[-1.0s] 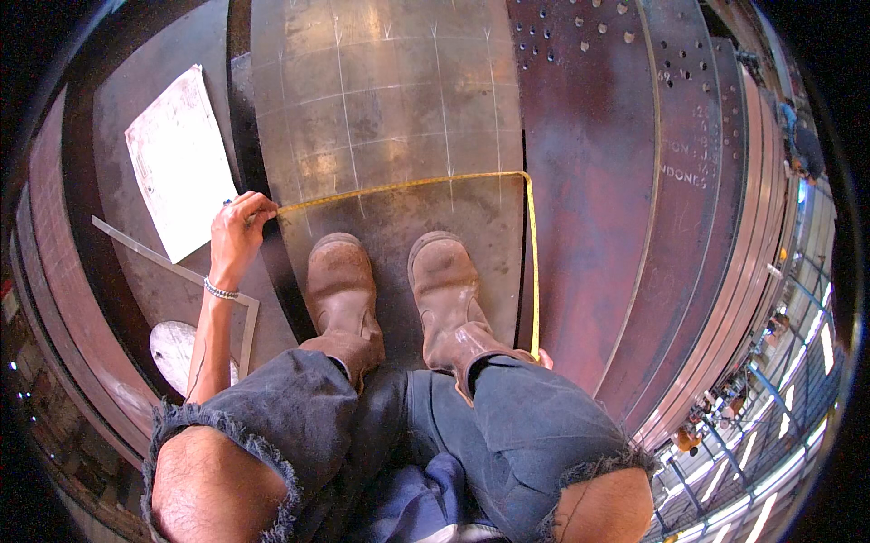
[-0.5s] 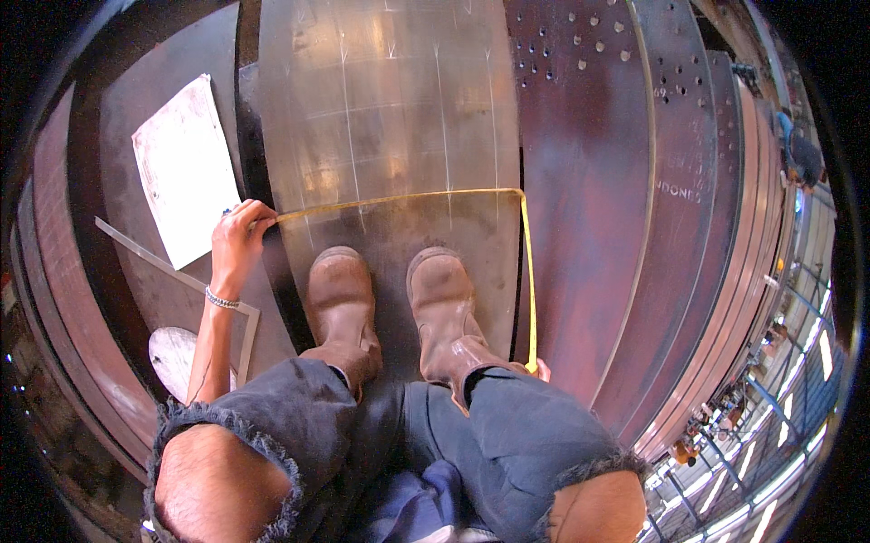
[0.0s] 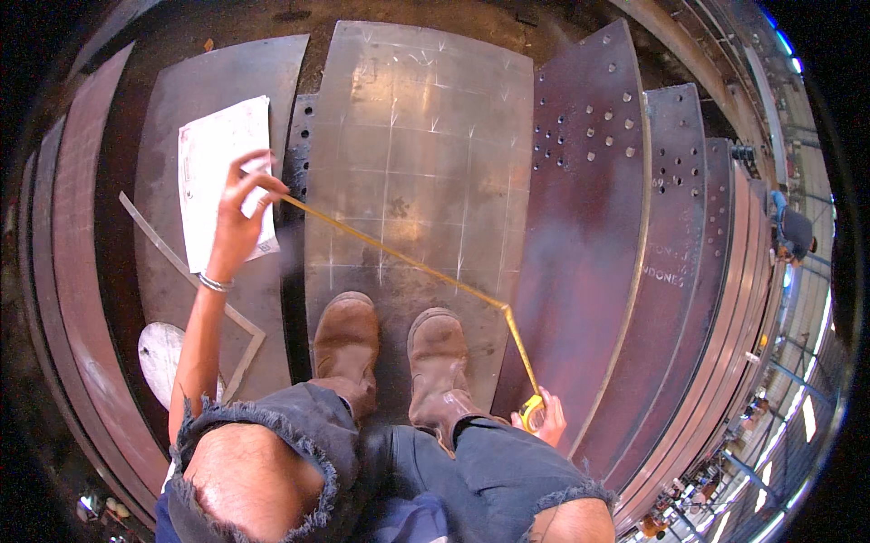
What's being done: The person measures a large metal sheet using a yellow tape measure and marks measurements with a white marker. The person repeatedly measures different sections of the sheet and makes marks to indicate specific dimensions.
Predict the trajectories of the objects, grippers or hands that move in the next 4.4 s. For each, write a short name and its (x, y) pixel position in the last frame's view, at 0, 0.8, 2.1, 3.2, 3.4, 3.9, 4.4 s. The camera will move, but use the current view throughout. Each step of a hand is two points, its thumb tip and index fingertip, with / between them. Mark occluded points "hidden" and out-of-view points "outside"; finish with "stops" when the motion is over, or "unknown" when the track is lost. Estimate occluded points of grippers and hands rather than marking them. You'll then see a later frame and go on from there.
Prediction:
yellow tape measure: (533, 413) (487, 359) (371, 356) (359, 377) stops
small white marker: hidden hidden hidden (505, 266) (501, 264) (497, 288) (504, 267)
left hand: (276, 193)/(280, 190) (344, 220)/(355, 228) (394, 317)/(397, 329) (401, 357)/(399, 367) stops
right hand: (513, 413)/(541, 388) (467, 370)/(489, 326) (457, 303)/(464, 279) (506, 269)/(509, 271) (501, 269)/(506, 270) (498, 292)/(502, 292) (507, 262)/(510, 266)

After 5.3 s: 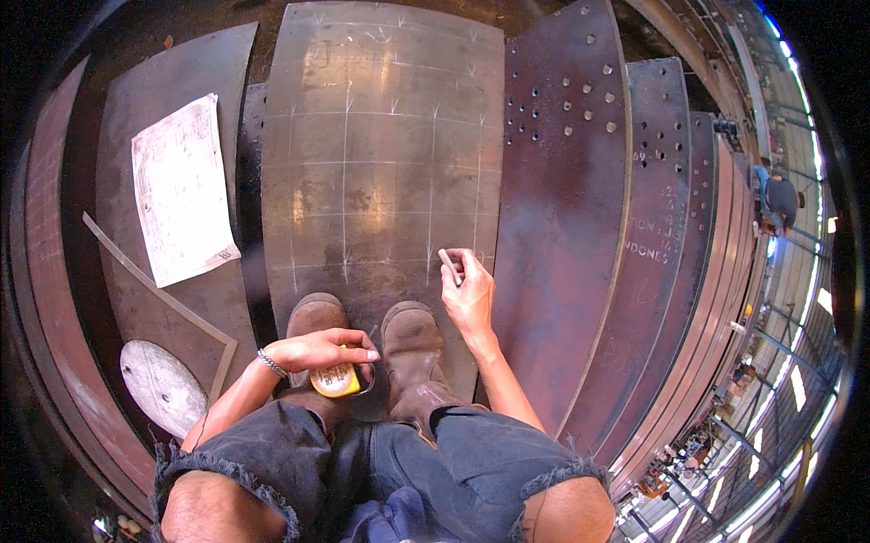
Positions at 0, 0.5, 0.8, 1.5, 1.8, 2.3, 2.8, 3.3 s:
small white marker: (446, 259) (425, 255) (438, 273) (441, 205) (426, 206) (442, 207) (493, 205) (469, 219)
right hand: (447, 265)/(454, 262) (428, 258)/(435, 260) (437, 274)/(443, 276) (442, 206)/(449, 209) (428, 211)/(436, 213) (440, 210)/(447, 213) (494, 200)/(500, 210) (471, 218)/(477, 225)

